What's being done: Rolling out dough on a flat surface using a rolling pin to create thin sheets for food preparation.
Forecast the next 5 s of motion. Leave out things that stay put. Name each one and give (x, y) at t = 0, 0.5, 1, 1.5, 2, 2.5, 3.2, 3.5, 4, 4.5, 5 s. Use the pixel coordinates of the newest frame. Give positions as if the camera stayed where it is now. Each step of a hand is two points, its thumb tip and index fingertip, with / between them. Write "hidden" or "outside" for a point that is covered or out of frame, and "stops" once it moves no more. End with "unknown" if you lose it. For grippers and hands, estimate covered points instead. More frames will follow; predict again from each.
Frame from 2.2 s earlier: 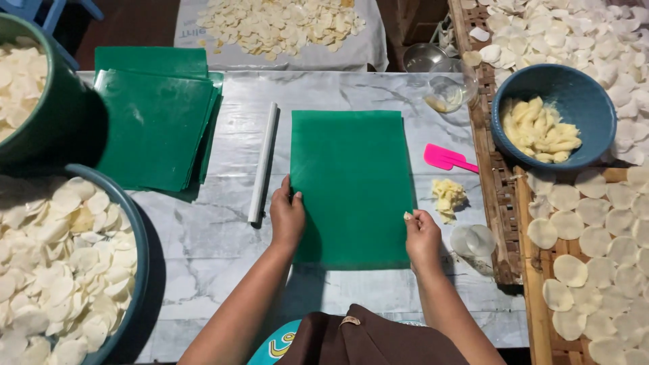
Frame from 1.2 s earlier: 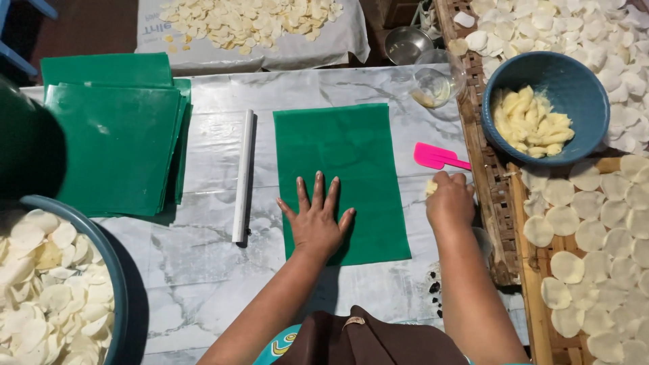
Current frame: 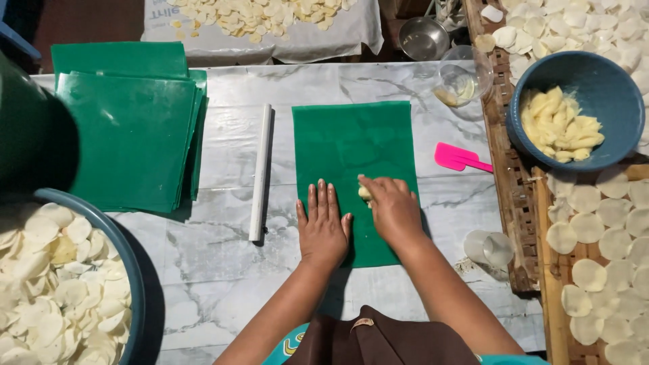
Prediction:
white rolling pin: (261, 172) (261, 174) (373, 174) (373, 178) (373, 184) (369, 166) (369, 182) (366, 166) (369, 193) (367, 184) (367, 173)
piece of pale yellow dough: (365, 193) (361, 175) (365, 180) (366, 173) (364, 175) (364, 175) (363, 174) (363, 177) (363, 176) (363, 176) (363, 182)
left hand: (351, 215)/(331, 186) (263, 202)/(249, 182) (349, 178)/(356, 160) (340, 169)/(339, 137) (341, 171)/(331, 144) (340, 138)/(328, 111) (339, 175)/(328, 147) (336, 145)/(326, 117) (341, 188)/(333, 162) (337, 167)/(328, 139) (334, 148)/(325, 120)
right hand: (371, 205)/(360, 183) (365, 168)/(383, 157) (387, 161)/(403, 169) (387, 164)/(401, 175) (376, 192)/(391, 165) (377, 162)/(394, 136) (380, 196)/(398, 166) (376, 155)/(395, 127) (382, 204)/(394, 173) (379, 175)/(394, 145) (378, 154)/(395, 126)

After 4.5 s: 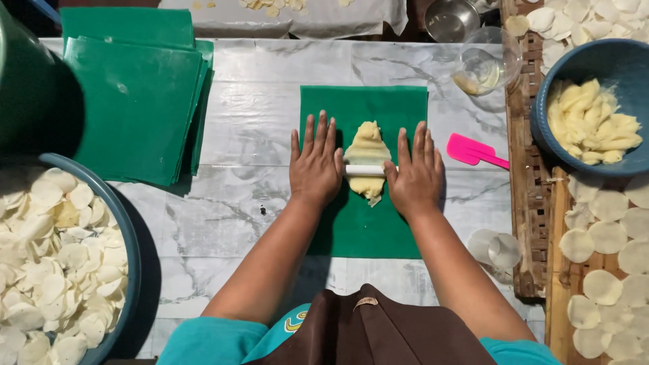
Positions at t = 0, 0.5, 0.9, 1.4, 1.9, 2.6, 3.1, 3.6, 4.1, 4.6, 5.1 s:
white rolling pin: (370, 170) (372, 159) (373, 175) (367, 177) (370, 196) (368, 201) (366, 196) (362, 185) (362, 170) (357, 194) (355, 233)
piece of pale yellow dough: (367, 161) (367, 168) (368, 165) (368, 166) (367, 163) (366, 168) (366, 168) (366, 168) (366, 174) (367, 168) (365, 174)
left hand: (341, 151)/(333, 120) (340, 130)/(332, 100) (344, 159)/(338, 131) (340, 150)/(330, 120) (337, 182)/(332, 153) (334, 192)/(327, 163) (343, 197)/(338, 168) (332, 156)/(322, 129) (330, 121)/(313, 94) (330, 150)/(313, 117) (332, 232)/(327, 202)
right hand: (385, 162)/(403, 131) (386, 139)/(407, 111) (388, 187)/(390, 167) (380, 167)/(396, 137) (389, 206)/(395, 179) (382, 212)/(403, 181) (396, 207)/(392, 187) (382, 171)/(398, 142) (382, 135)/(400, 104) (393, 150)/(404, 125) (378, 242)/(394, 213)

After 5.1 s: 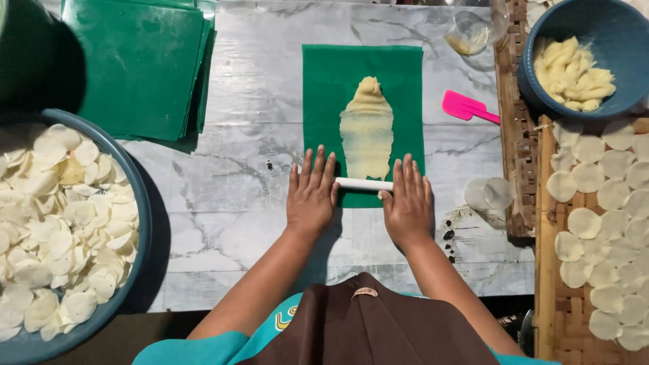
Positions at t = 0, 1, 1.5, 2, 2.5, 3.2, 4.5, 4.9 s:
white rolling pin: (360, 184) (371, 96) (366, 96) (364, 99) (362, 103) (361, 103) (361, 86) (362, 88)
piece of pale yellow dough: (367, 130) (369, 144) (369, 136) (367, 134) (367, 132) (367, 132) (368, 138) (369, 139)
left hand: (338, 184)/(332, 155) (329, 98)/(347, 88) (336, 78)/(332, 55) (337, 82)/(325, 62) (339, 99)/(328, 71) (336, 50)/(313, 30) (350, 90)/(349, 73) (344, 88)/(347, 72)
right hand: (382, 191)/(397, 162) (406, 106)/(394, 89) (387, 73)/(405, 51) (382, 85)/(400, 60) (384, 96)/(398, 66) (377, 103)/(396, 74) (387, 79)/(393, 64) (385, 101)/(387, 77)

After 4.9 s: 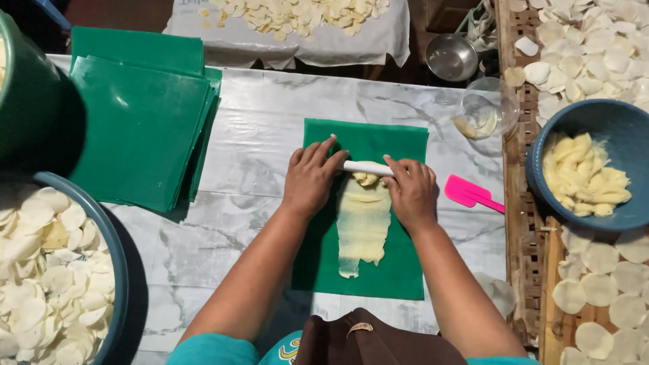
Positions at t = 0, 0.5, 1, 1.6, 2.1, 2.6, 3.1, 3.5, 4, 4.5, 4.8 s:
white rolling pin: (360, 167) (359, 177) (353, 181) (352, 183) (354, 195) (354, 209) (351, 232) (350, 248) (352, 257) (351, 295) (357, 242)
left hand: (341, 167)/(345, 152) (346, 182)/(349, 154) (339, 180)/(334, 150) (338, 180)/(330, 150) (333, 164)/(322, 136) (330, 165)/(311, 135) (325, 222)/(314, 190) (329, 224)/(319, 193) (330, 226)/(319, 198) (314, 295)/(323, 282) (322, 240)/(329, 231)
right hand: (384, 180)/(387, 157) (382, 185)/(396, 156) (378, 188)/(397, 158) (376, 189)/(396, 159) (384, 168)/(398, 143) (390, 170)/(405, 145) (379, 226)/(389, 197) (375, 230)/(386, 202) (380, 229)/(390, 202) (387, 308)/(385, 284) (396, 259)/(396, 235)

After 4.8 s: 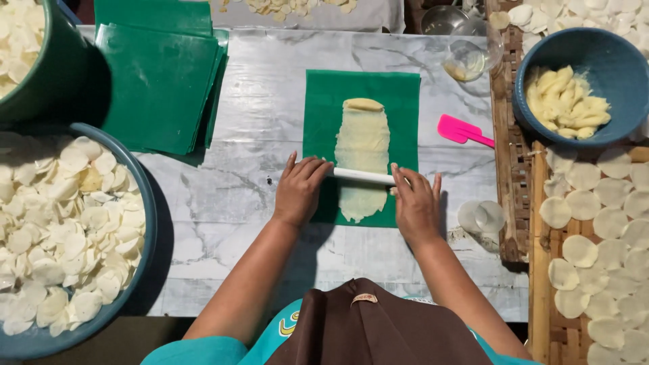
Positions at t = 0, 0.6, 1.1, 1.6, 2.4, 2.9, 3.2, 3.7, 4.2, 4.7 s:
white rolling pin: (358, 175) (357, 126) (353, 113) (352, 117) (342, 131) (347, 109) (349, 111) (349, 103) (347, 110) (358, 96)
piece of pale yellow dough: (363, 159) (362, 158) (361, 154) (361, 148) (361, 158) (361, 154) (362, 154) (362, 156) (361, 151) (361, 145)
left hand: (326, 174)/(332, 165) (333, 92)/(320, 70) (334, 97)/(323, 78) (334, 109)/(323, 84) (333, 135)/(336, 126) (345, 109)/(342, 90) (341, 113)/(338, 92) (336, 74)/(326, 56) (337, 95)/(331, 74) (333, 94)/(323, 71)
right hand: (394, 191)/(393, 167) (379, 86)/(398, 61) (371, 107)/(389, 80) (369, 123)/(393, 91) (368, 111)/(371, 119) (382, 107)/(388, 84) (377, 113)/(390, 87) (374, 72)/(386, 52) (374, 107)/(392, 82) (365, 106)/(382, 78)

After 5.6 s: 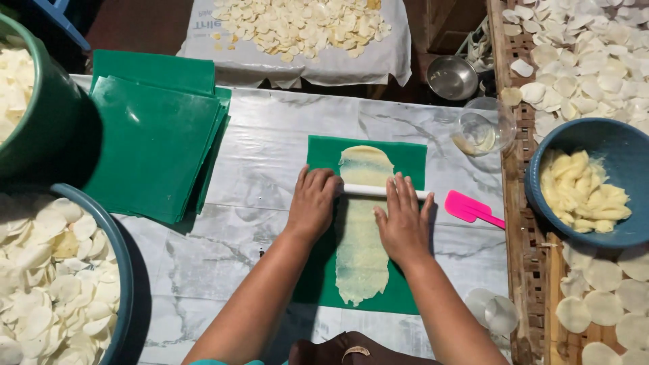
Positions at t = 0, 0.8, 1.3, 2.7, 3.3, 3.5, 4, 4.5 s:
white rolling pin: (369, 191) (372, 163) (379, 156) (374, 149) (369, 185) (372, 182) (370, 147) (369, 171)
left hand: (338, 192)/(339, 183) (342, 169)/(329, 141) (335, 154)/(337, 143) (359, 143)/(347, 121) (338, 187)/(337, 175) (337, 180)/(338, 159) (340, 109)/(330, 84) (339, 166)/(332, 138)
right hand: (377, 209)/(389, 181) (370, 178)/(390, 149) (404, 173)/(391, 150) (374, 132)/(398, 109) (385, 204)/(383, 176) (368, 191)/(386, 161) (370, 108)/(389, 84) (371, 177)/(388, 147)

